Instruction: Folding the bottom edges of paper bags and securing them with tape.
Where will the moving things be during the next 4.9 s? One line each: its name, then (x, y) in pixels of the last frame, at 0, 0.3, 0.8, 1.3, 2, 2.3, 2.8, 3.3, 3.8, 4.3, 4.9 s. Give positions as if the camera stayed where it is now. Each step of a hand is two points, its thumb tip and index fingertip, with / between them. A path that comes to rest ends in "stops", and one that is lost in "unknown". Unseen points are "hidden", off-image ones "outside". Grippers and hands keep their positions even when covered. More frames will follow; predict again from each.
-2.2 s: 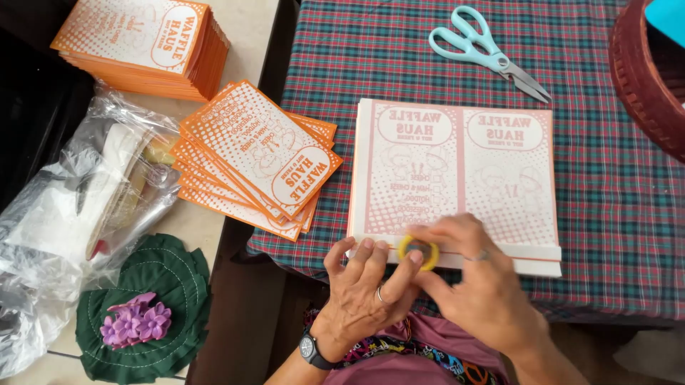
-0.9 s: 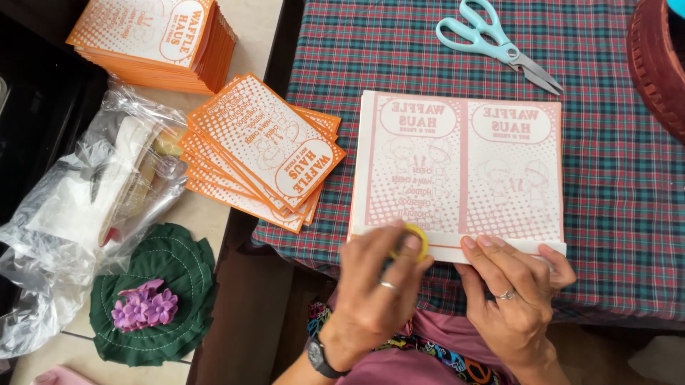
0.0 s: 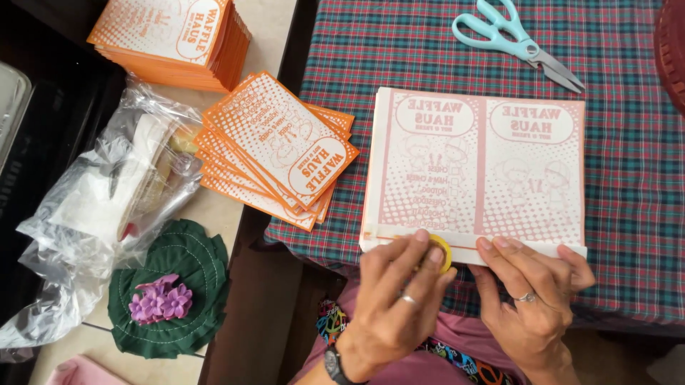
small round yellow tape roll: (433, 253) (330, 213) (350, 210) stops
orange and white Waffle Haus paper bag sheet: (478, 169) (478, 169) (478, 169) (479, 173) (482, 170) (489, 172) (460, 164) (466, 152) stops
left hand: (449, 272)/(436, 254) (339, 219)/(333, 208) (367, 236)/(380, 228) (388, 241)/(370, 260) (413, 228)/(418, 212) (404, 251)/(446, 234) (454, 252)/(460, 245) (508, 262)/(488, 271) (479, 249)/(493, 255) (530, 238)/(516, 242) (529, 239)/(507, 241)
right hand: (480, 255)/(481, 246) (476, 255)/(481, 245) (469, 256)/(480, 243) (453, 274)/(480, 240) (482, 231)/(488, 220) (489, 234)/(484, 236) (540, 210)/(535, 207) (552, 255)/(557, 248) (540, 256)/(550, 256) (557, 267)/(569, 236) (560, 251)/(567, 250)

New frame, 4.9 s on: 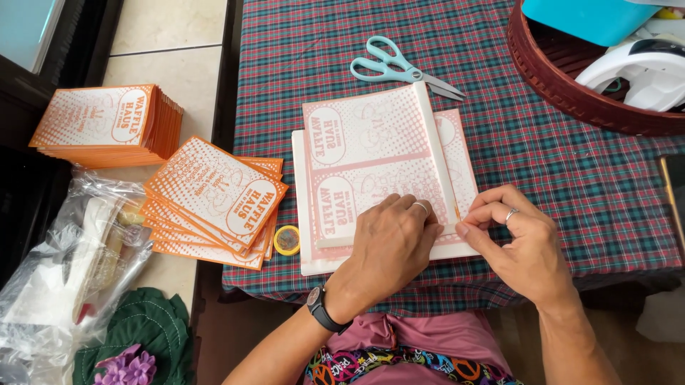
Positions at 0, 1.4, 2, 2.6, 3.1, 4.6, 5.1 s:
left hand: (436, 222)/(420, 229) (436, 223)/(430, 204) (379, 242)/(357, 242) (331, 240)/(322, 251) (329, 239)/(317, 248) (340, 275)/(344, 241) (372, 268)/(357, 241)
right hand: (461, 227)/(466, 224) (476, 241)/(462, 238) (430, 266)/(424, 240) (419, 263)/(415, 238) (418, 256)/(413, 238) (427, 255)/(422, 234) (421, 254)/(412, 237)

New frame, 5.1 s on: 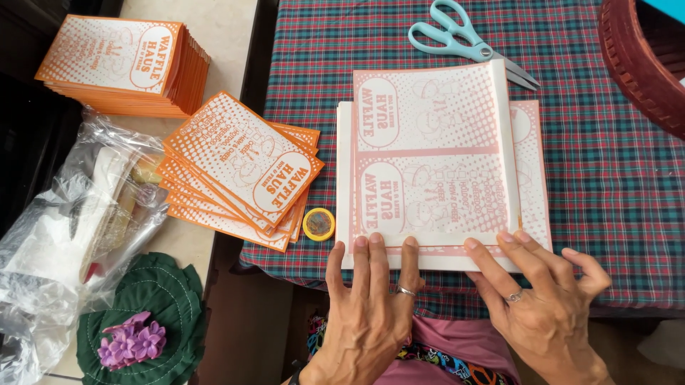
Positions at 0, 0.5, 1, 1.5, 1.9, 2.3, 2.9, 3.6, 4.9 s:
small round yellow tape roll: (318, 224) (318, 224) (312, 229) (400, 247) (427, 260) (351, 240) (353, 228) (458, 253) (474, 254)
left hand: (422, 275)/(410, 242) (308, 225)/(320, 208) (327, 235)/(317, 208) (392, 273)/(403, 237) (428, 281)/(435, 255) (353, 254)/(339, 228) (355, 248)/(342, 219) (461, 292)/(471, 264) (450, 275)/(437, 247)
right hand: (471, 262)/(468, 244) (469, 267)/(472, 247) (472, 270)/(472, 247) (482, 266)/(473, 251) (479, 268)/(472, 252) (494, 267)/(492, 261) (534, 269)/(525, 247) (536, 269)/(526, 247) (452, 261)/(468, 253)

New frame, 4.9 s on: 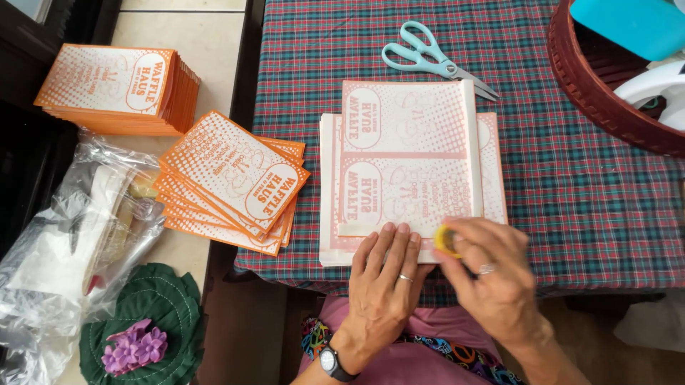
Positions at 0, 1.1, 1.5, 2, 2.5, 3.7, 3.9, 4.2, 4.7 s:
small round yellow tape roll: (449, 241) (560, 222) stops
orange and white Waffle Haus paper bag sheet: (409, 158) (397, 175) (396, 201) (430, 298) (423, 317) (426, 313) (427, 314) (427, 312) (462, 320)
left hand: (431, 262)/(418, 237) (446, 272)/(440, 249) (467, 288)/(468, 275) (518, 378)/outside (463, 298)/(471, 261) (418, 284)/(420, 276) (420, 289)/(420, 276) (418, 288)/(415, 282) (455, 319)/(461, 317)
right hand: (433, 250)/(445, 241) (544, 224)/(551, 214) (573, 233)/(589, 221) (500, 275)/(500, 257) (478, 309)/(475, 286) (487, 330)/(487, 319) (487, 329)/(485, 319) (485, 325)/(484, 317) (503, 312)/(520, 286)

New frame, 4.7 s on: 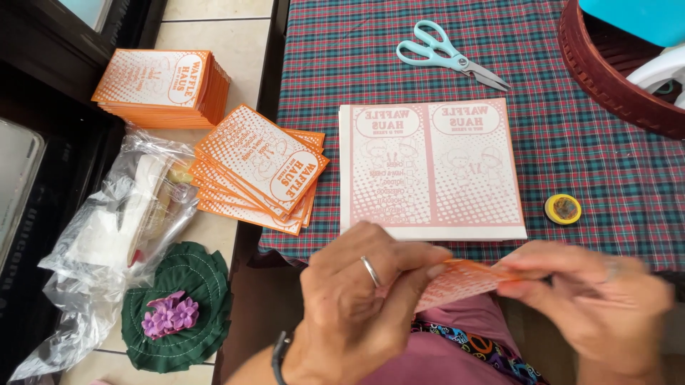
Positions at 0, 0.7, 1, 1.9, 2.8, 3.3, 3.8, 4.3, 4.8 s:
small round yellow tape roll: (562, 209) (562, 209) (562, 209) (562, 209) (562, 209) (563, 206) (521, 198) (476, 215) (462, 158)
orange and white Waffle Haus paper bag sheet: (455, 281) (422, 158) stops
left hand: (438, 260)/(443, 258) (395, 228)/(402, 221) (399, 230)/(401, 221) (403, 223)/(398, 221) (402, 209)/(398, 216) (404, 217)/(415, 204) (394, 213)/(418, 212) (400, 223)/(419, 214) (393, 227)/(416, 207)
right hand: (499, 285)/(515, 260) (467, 217)/(457, 213) (463, 217)/(455, 212) (463, 216)/(454, 209) (462, 218)/(453, 210) (552, 221)/(564, 199) (507, 205)/(515, 180) (460, 225)/(464, 204) (446, 167)/(451, 143)

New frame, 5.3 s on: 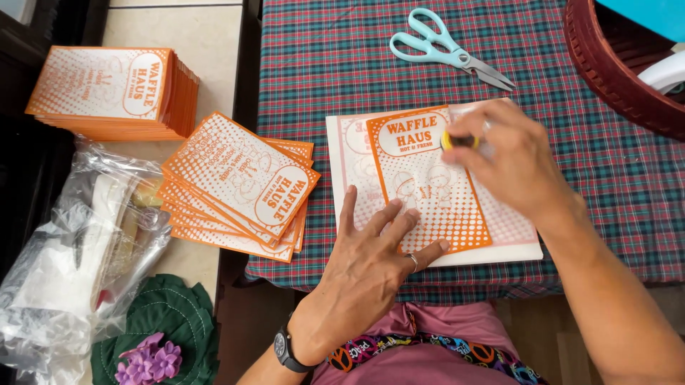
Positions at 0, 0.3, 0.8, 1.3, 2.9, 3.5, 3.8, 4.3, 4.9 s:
small round yellow tape roll: (459, 140) (458, 140) (444, 139) (537, 224) (593, 239) (596, 206) (597, 195) hidden hidden
orange and white Waffle Haus paper bag sheet: (426, 182) (428, 183) (428, 187) (430, 187) (433, 198) (312, 251) (254, 196) (251, 196) (238, 220)
loose bunch of folded orange paper bags: (239, 188) (239, 188) (239, 188) (239, 188) (239, 188) (239, 188) (239, 188) (241, 193) (234, 210)
left hand: (406, 260)/(447, 243) (403, 254)/(446, 242) (389, 252)/(437, 221) (396, 256)/(445, 239) (411, 264)/(412, 259) (280, 266)/(288, 273) (180, 187)/(180, 196) (229, 221)/(196, 236) (233, 240)/(142, 254)
right hand: (444, 156)/(454, 136) (440, 153)/(449, 140) (427, 148)/(437, 141) (516, 229)/(530, 210) (572, 237)/(585, 222) unknown

